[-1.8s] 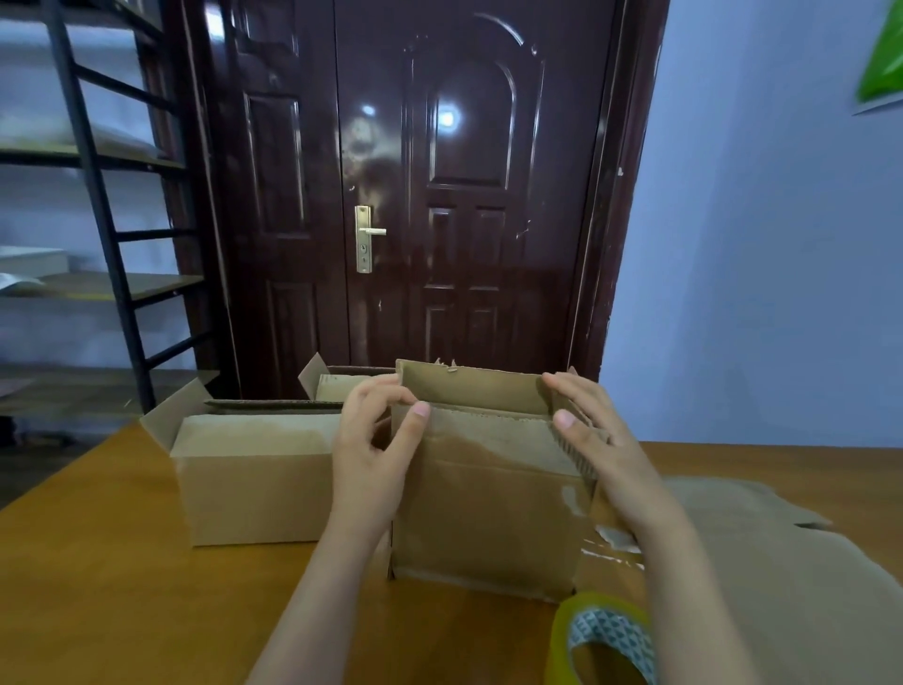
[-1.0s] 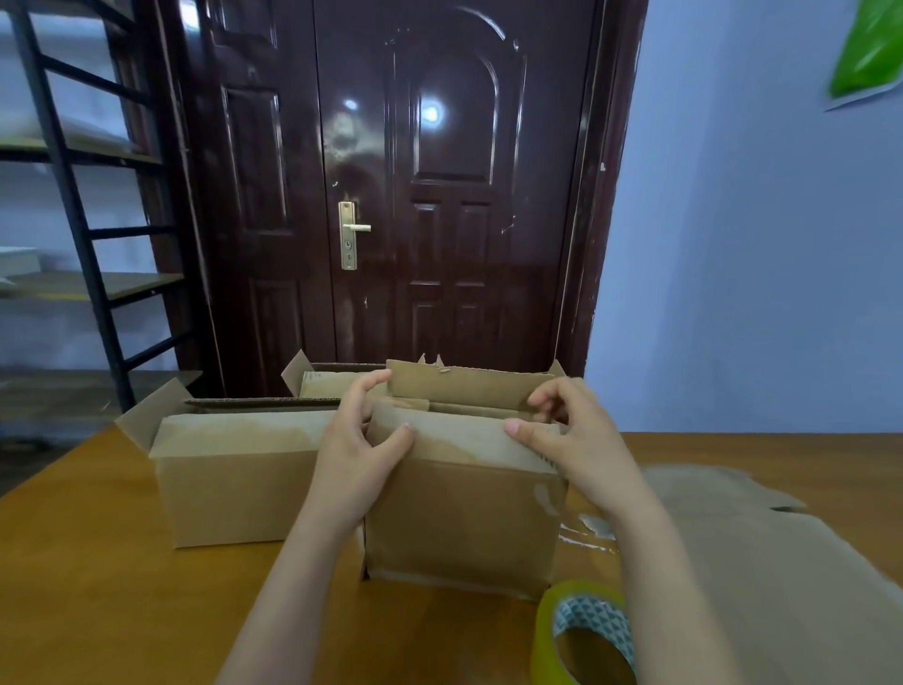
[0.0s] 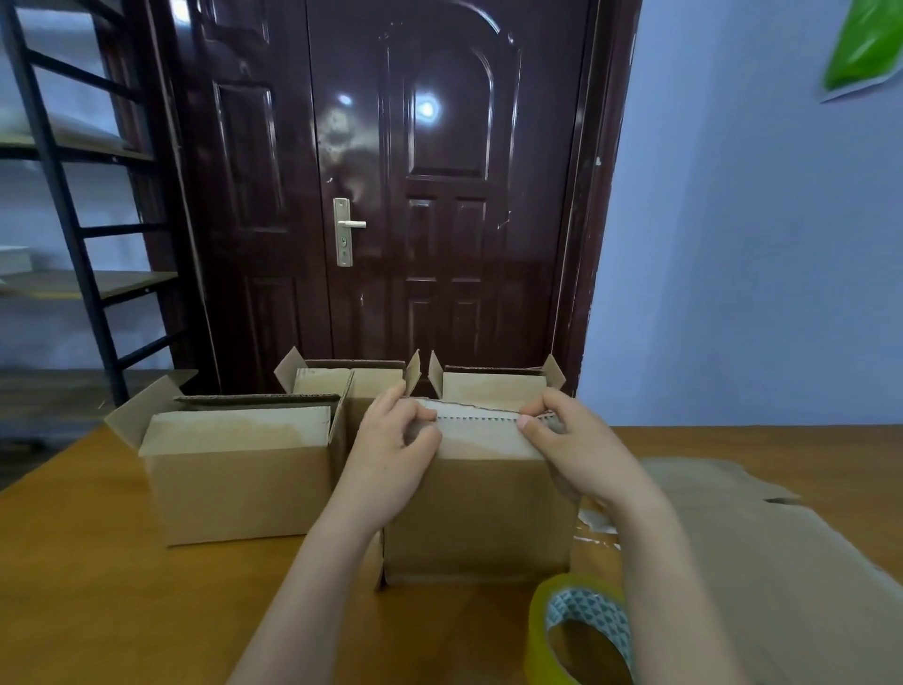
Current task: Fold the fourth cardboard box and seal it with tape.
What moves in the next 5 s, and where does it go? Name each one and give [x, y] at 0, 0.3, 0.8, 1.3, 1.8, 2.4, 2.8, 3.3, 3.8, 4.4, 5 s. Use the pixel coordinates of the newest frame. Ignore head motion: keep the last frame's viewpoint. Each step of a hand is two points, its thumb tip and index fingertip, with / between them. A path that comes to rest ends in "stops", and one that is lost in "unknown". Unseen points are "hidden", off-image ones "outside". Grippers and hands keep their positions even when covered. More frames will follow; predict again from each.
small brown cardboard box: [481, 490] [477, 493] [475, 494] [455, 508] [453, 509] [456, 515] stops
yellow roll of packing tape: [583, 638] [583, 638] [583, 638] [583, 638] [583, 638] [579, 639] [593, 622] [529, 402] [470, 433] [473, 433] [482, 442]
left hand: [431, 421]/[447, 416] [431, 423]/[441, 427] [472, 455]/[446, 429] [431, 458]/[424, 458] [441, 457]/[444, 448] [450, 473]/[448, 450] [452, 470]/[448, 449] [448, 470]/[448, 450] [455, 420]/[443, 450] [419, 414]/[446, 450] [412, 442]/[434, 465]
right hand: [519, 409]/[524, 424] [518, 409]/[519, 422] [524, 412]/[525, 429] [491, 442]/[497, 442] [497, 444]/[496, 442] outside/[585, 666] [617, 684]/[618, 673] [522, 404]/[548, 420] [443, 446]/[462, 427] [445, 430]/[463, 415] [453, 467]/[475, 440]

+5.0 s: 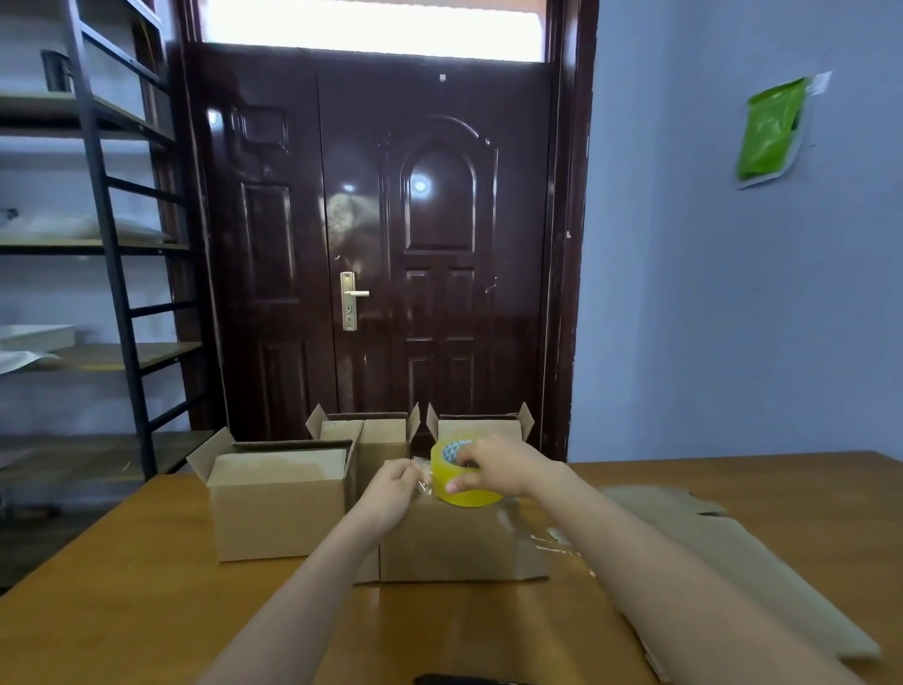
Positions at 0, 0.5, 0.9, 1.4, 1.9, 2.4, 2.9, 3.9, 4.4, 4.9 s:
small brown cardboard box: [447, 527] [449, 525] [450, 522] [456, 525] [477, 529] stops
yellow roll of packing tape: [468, 473] [467, 470] [504, 443] [517, 453] [545, 444] [613, 448] [597, 467] [624, 464] [599, 481] [580, 518]
left hand: [414, 470]/[431, 487] [417, 464]/[429, 481] [410, 462]/[427, 481] [402, 454]/[420, 469] [421, 461]/[431, 468] [428, 458]/[441, 469] [413, 456]/[422, 465] [407, 467]/[426, 471] [406, 471]/[421, 474] [421, 473]/[437, 482]
right hand: [444, 485]/[461, 468] [467, 490]/[471, 458] [466, 454]/[512, 441] [490, 446]/[511, 447] [508, 397]/[543, 411] [546, 436]/[587, 425] [557, 423]/[577, 439] [565, 414]/[594, 435] [546, 437]/[571, 447] [539, 469]/[551, 485]

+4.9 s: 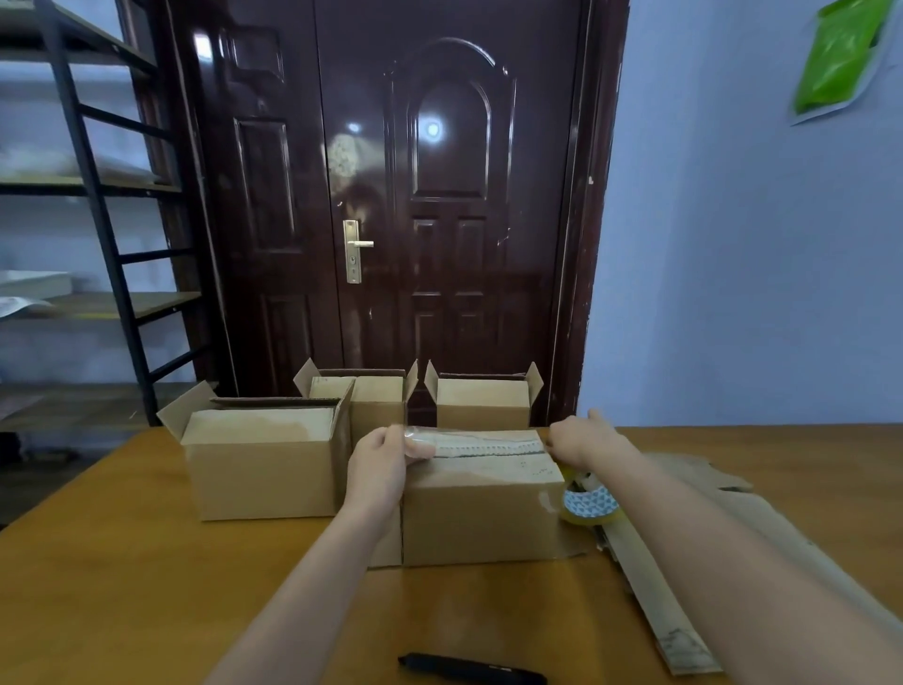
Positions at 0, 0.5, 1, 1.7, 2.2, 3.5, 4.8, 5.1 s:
small brown cardboard box: [480, 499] [476, 500] [478, 501] [477, 501] [476, 501] [468, 505] [467, 526] [467, 530]
yellow roll of packing tape: [590, 489] [584, 496] [586, 497] [583, 498] [585, 500] [583, 511] [576, 516] [587, 517]
left hand: [412, 438]/[431, 448] [392, 432]/[410, 455] [391, 429]/[409, 448] [398, 432]/[403, 456] [396, 443]/[408, 463] [382, 456]/[393, 473] [529, 475]/[532, 440] [534, 482]/[524, 444]
right hand: [547, 435]/[560, 452] [566, 436]/[562, 459] [561, 442]/[557, 455] [556, 445]/[555, 461] [559, 447]/[556, 463] [557, 461]/[552, 471] [561, 472]/[552, 468] [548, 456]/[573, 489]

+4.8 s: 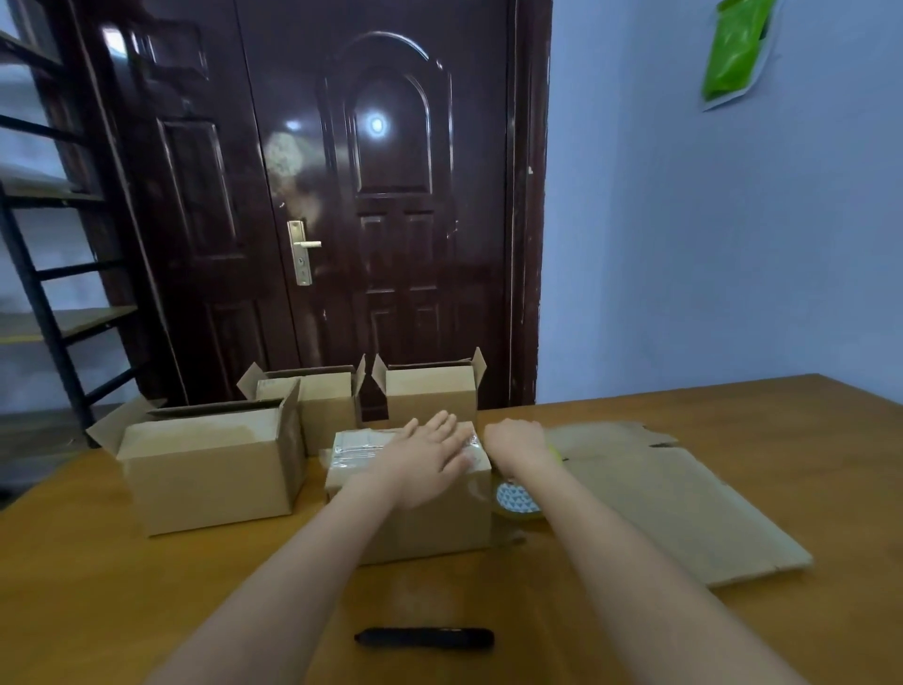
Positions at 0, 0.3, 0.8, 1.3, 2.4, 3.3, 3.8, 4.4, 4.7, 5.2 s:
black pen-shaped cutter: [425, 638] [425, 638] [425, 638] [425, 638] [425, 638] [425, 638] [425, 638] [541, 474] [542, 493] [523, 482]
left hand: [471, 450]/[474, 418] [475, 456]/[466, 423] [384, 433]/[377, 420] [346, 452]/[344, 445] [355, 456]/[337, 446] [435, 457]/[447, 433] [437, 458]/[445, 439] [469, 445]/[452, 447] [476, 441]/[507, 436] [477, 442]/[509, 445]
right hand: [504, 446]/[497, 444] [491, 432]/[515, 460] [503, 446]/[500, 447] [504, 448]/[498, 448] [496, 451]/[496, 453] [488, 425]/[487, 433] [442, 587]/[441, 569] [547, 502]/[533, 482] [555, 496]/[551, 494] [537, 475]/[538, 483]

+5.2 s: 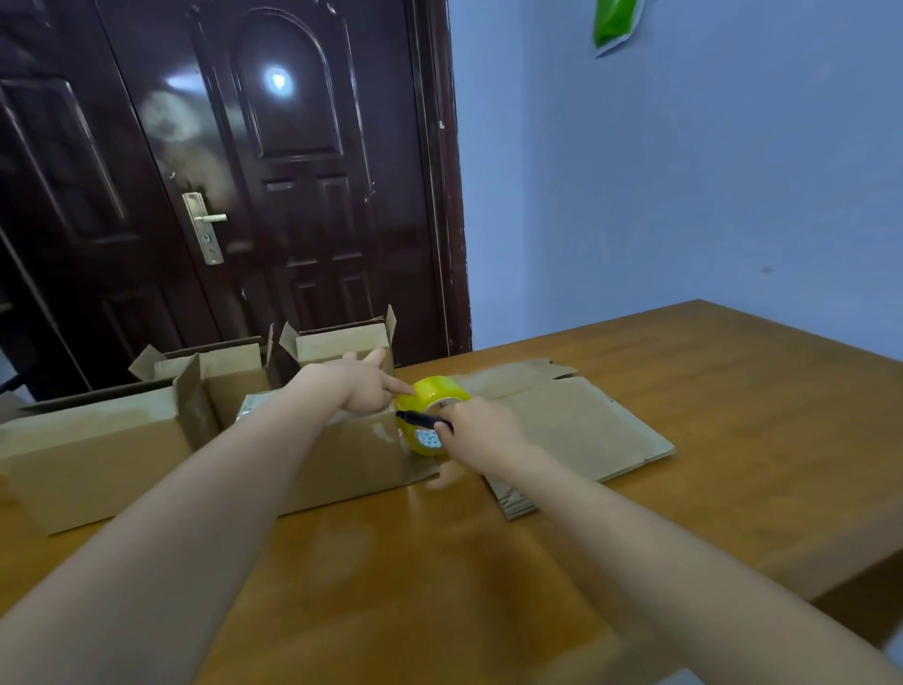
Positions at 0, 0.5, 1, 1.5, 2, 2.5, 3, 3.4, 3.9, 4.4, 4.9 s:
small brown cardboard box: [344, 451] [336, 451] [332, 451] [329, 449] [330, 452] [331, 451] [323, 451] [312, 449] stops
black pen-shaped cutter: [427, 421] [400, 524] [369, 589] stops
left hand: [383, 390]/[417, 391] [383, 388]/[409, 365] [376, 396]/[375, 366] [376, 394]/[377, 365] [376, 396]/[396, 385] [385, 391]/[396, 390] [401, 406]/[397, 411] [399, 430]/[390, 428] stops
right hand: [439, 412]/[443, 420] [417, 524]/[404, 522] [406, 394]/[411, 392] [397, 412]/[396, 387] [407, 397]/[408, 397] [409, 395]/[411, 399] [411, 394]/[410, 393] [415, 388]/[418, 392] [409, 392]/[412, 390] [441, 383]/[427, 367] [449, 385]/[439, 361]

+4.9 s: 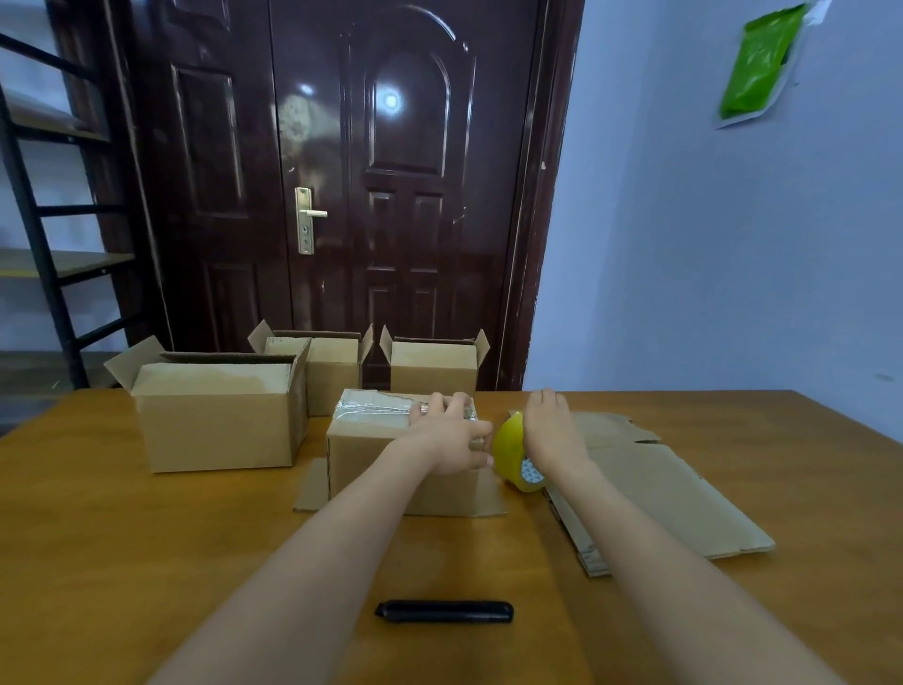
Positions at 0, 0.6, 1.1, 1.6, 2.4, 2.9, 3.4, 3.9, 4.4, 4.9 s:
small brown cardboard box: [404, 453] [405, 453] [402, 453] [390, 445] [380, 434] [384, 437] [384, 435] [388, 431] [405, 423] [417, 380]
yellow roll of packing tape: [521, 453] [514, 459] [517, 456] [517, 461] [490, 508] [486, 519] [489, 543] stops
left hand: [493, 455]/[481, 451] [487, 450]/[506, 432] [486, 455]/[493, 442] [471, 455]/[468, 433] [460, 442]/[476, 402] [427, 398]/[430, 363] [386, 408]/[384, 389] [348, 385]/[330, 372] [360, 371]/[336, 386] [355, 355]/[342, 348]
right hand: [539, 423]/[531, 397] [533, 413]/[530, 409] [567, 418]/[549, 414] [546, 415]/[539, 424] [471, 548]/[464, 558] [491, 474]/[485, 486] [472, 496]/[493, 535] [453, 376]/[453, 395] [436, 374]/[471, 374] [469, 361]/[482, 366]

